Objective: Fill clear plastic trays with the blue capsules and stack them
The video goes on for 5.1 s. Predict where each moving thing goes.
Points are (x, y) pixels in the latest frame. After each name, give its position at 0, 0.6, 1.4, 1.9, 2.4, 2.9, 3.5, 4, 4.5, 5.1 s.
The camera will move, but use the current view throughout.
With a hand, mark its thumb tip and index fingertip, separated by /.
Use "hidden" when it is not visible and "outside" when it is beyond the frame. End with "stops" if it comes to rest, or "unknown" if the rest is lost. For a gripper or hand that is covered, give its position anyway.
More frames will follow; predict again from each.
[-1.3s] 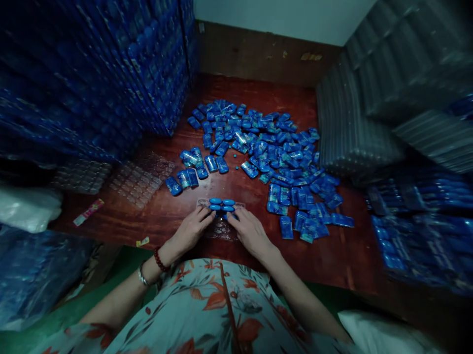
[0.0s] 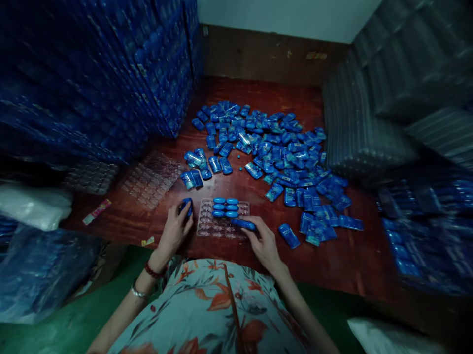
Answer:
blue capsule pack: (186, 206) (212, 220) (217, 217) (214, 213) stops
blue capsule pack: (244, 224) (229, 223) (229, 220) (228, 215) stops
blue capsule pack: (188, 181) (188, 181) (188, 181) (186, 179) (193, 178) (185, 200) (214, 220) stops
blue capsule pack: (289, 236) (289, 236) (289, 236) (282, 231) (230, 227) (229, 224) stops
blue capsule pack: (197, 179) (197, 179) (197, 179) (197, 179) (197, 179) (197, 179) (197, 179) (197, 179) (191, 186) (200, 226)
blue capsule pack: (205, 172) (205, 172) (205, 172) (205, 172) (205, 172) (205, 172) (205, 172) (205, 172) (201, 172) (231, 229)
left hand: (190, 215)/(191, 202) (203, 228)/(214, 219) (213, 221)/(223, 215) (194, 184)/(185, 172) (209, 182)/(202, 169) (192, 201)/(191, 199) (208, 223)/(218, 219) (205, 211)/(212, 204) (198, 191)/(191, 181) (203, 227)/(204, 223)
right hand: (247, 227)/(244, 220) (239, 228)/(230, 222) (231, 225)/(224, 212) (280, 232)/(284, 224) (241, 232)/(232, 222) (237, 230)/(226, 227) (236, 227)/(225, 219) (236, 213)/(232, 208) (205, 177)/(207, 169) (241, 234)/(236, 228)

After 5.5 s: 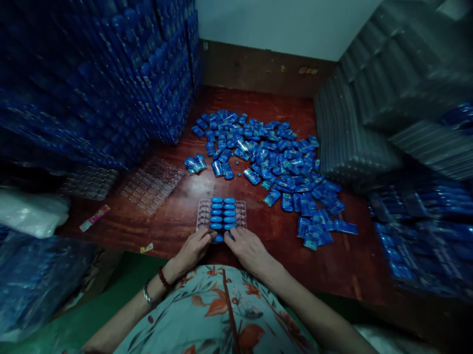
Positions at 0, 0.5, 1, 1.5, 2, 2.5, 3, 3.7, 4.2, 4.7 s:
clear plastic tray: (222, 217) (224, 210) (225, 209) (224, 203) (226, 200) (227, 198) (227, 209) stops
blue capsule pack: (217, 238) (202, 220) (207, 230) (206, 230) (218, 223) (220, 215) (222, 224) stops
blue capsule pack: (230, 236) (230, 230) (236, 233) (232, 234) (233, 222) stops
blue capsule pack: hidden hidden hidden hidden hidden hidden (190, 166) (188, 165) (193, 182) (198, 193)
blue capsule pack: hidden hidden hidden hidden hidden hidden (228, 171) (226, 169) (252, 174) (263, 194)
left hand: (210, 239)/(216, 240) (204, 222)/(201, 222) (209, 224)/(206, 222) (210, 216)/(210, 211) (209, 216)/(217, 217) (212, 213)/(218, 210) (215, 228)/(226, 223) (206, 168)/(192, 155) (205, 188)/(199, 172) (193, 199)/(196, 186)
right hand: (233, 241)/(224, 236) (232, 232)/(227, 229) (238, 226)/(236, 221) (243, 209)/(237, 208) (242, 207)/(237, 203) (241, 210)/(237, 207) (244, 219)/(238, 217) (226, 179)/(226, 165) (253, 180)/(249, 175) (262, 196)/(261, 193)

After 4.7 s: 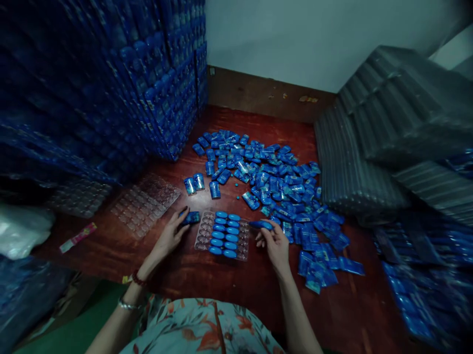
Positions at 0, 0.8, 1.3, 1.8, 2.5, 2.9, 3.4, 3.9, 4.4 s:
blue capsule pack: (192, 217) (207, 213) (209, 216) (205, 220) stops
blue capsule pack: (261, 225) (248, 220) (246, 225) (243, 228) stops
blue capsule pack: (214, 190) (214, 190) (214, 190) (214, 194) (200, 224) (202, 224) stops
blue capsule pack: (251, 201) (251, 201) (251, 201) (255, 199) (243, 234) (241, 231) (241, 233) stops
blue capsule pack: (190, 186) (190, 186) (190, 186) (190, 186) (190, 186) (190, 186) (190, 186) (191, 183) (179, 232)
blue capsule pack: (199, 182) (199, 182) (199, 182) (199, 182) (199, 182) (199, 182) (199, 182) (197, 179) (244, 215)
left hand: (187, 223)/(191, 209) (199, 217)/(208, 213) (207, 217)/(213, 216) (218, 193)/(217, 184) (192, 227)/(199, 221) (193, 226)/(204, 221) (195, 228)/(204, 221) (196, 192)/(193, 179) (179, 230)/(176, 224)
right hand: (261, 226)/(260, 222) (251, 223)/(247, 219) (249, 222)/(246, 220) (255, 207)/(255, 197) (256, 239)/(242, 231) (246, 235)/(239, 234) (249, 236)/(244, 230) (201, 182)/(194, 173) (247, 212)/(246, 205)

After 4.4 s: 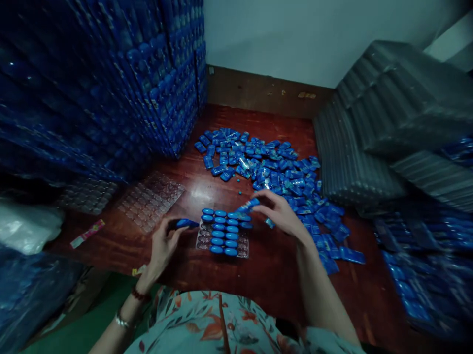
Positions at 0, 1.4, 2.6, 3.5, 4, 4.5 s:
blue capsule pack: (186, 224) (207, 223) stops
blue capsule pack: (248, 206) (245, 234) stops
blue capsule pack: hidden (209, 161) (204, 230) stops
blue capsule pack: hidden (275, 219) (245, 243) stops
blue capsule pack: hidden hidden (229, 176) (228, 173) (183, 201) (199, 239)
blue capsule pack: hidden hidden (290, 228) (275, 235) (249, 253) (242, 247)
left hand: (185, 223)/(183, 218) (217, 174)/(217, 167) (197, 241)/(209, 232) (231, 177)/(225, 171) (179, 203)/(177, 198) (191, 244)/(202, 236)
right hand: (251, 204)/(249, 198) (278, 217)/(280, 211) (255, 250)/(242, 245) (272, 235)/(276, 235) (254, 260)/(250, 250) (258, 253)/(242, 245)

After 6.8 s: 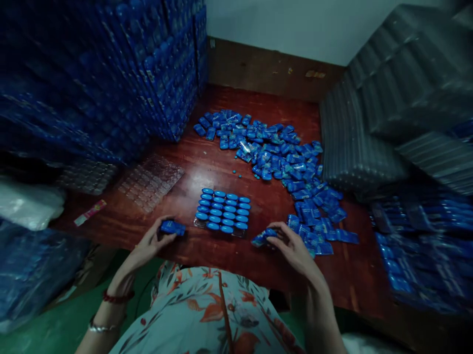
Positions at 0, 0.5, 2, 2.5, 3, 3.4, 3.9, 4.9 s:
clear plastic tray: (222, 213) (218, 212) hidden hidden (198, 198) (139, 211) (145, 171) (147, 147)
clear plastic tray: (159, 175) (159, 175) (159, 175) (159, 175) (159, 175) (177, 188) (198, 203) (190, 201)
clear plastic tray: (142, 189) (142, 189) (142, 189) (142, 189) (142, 189) (158, 205) (178, 225) (171, 221)
blue capsule pack: (173, 228) (192, 222) hidden hidden hidden hidden hidden hidden
blue capsule pack: (264, 237) (236, 234) hidden hidden hidden hidden hidden hidden
left hand: (175, 230)/(174, 217) (183, 226)/(192, 217) unknown
right hand: (264, 233)/(264, 228) (252, 241)/(239, 234) unknown

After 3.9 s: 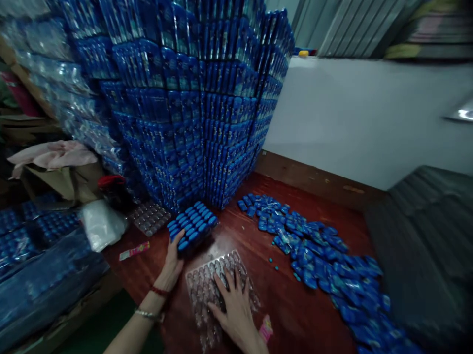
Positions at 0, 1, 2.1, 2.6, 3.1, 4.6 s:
clear plastic tray: (193, 227) (203, 208) stops
clear plastic tray: (228, 283) (224, 278) (211, 267) (218, 270) (227, 295) (239, 327)
clear plastic tray: (207, 305) (212, 297) (202, 271) (206, 265) (200, 264) (200, 264)
blue capsule pack: hidden hidden (298, 259) (324, 317) (286, 255) (265, 282)
left hand: (183, 231)/(180, 225) (213, 225)/(210, 210) (237, 285)/(241, 270) (239, 291)/(239, 274) (250, 224)/(248, 214) (227, 343)/(237, 313)
right hand: (210, 304)/(213, 274) (218, 287)/(218, 267) (293, 263)/(292, 251) (317, 303)/(309, 295) (285, 252)/(279, 246) (272, 282)/(274, 275)

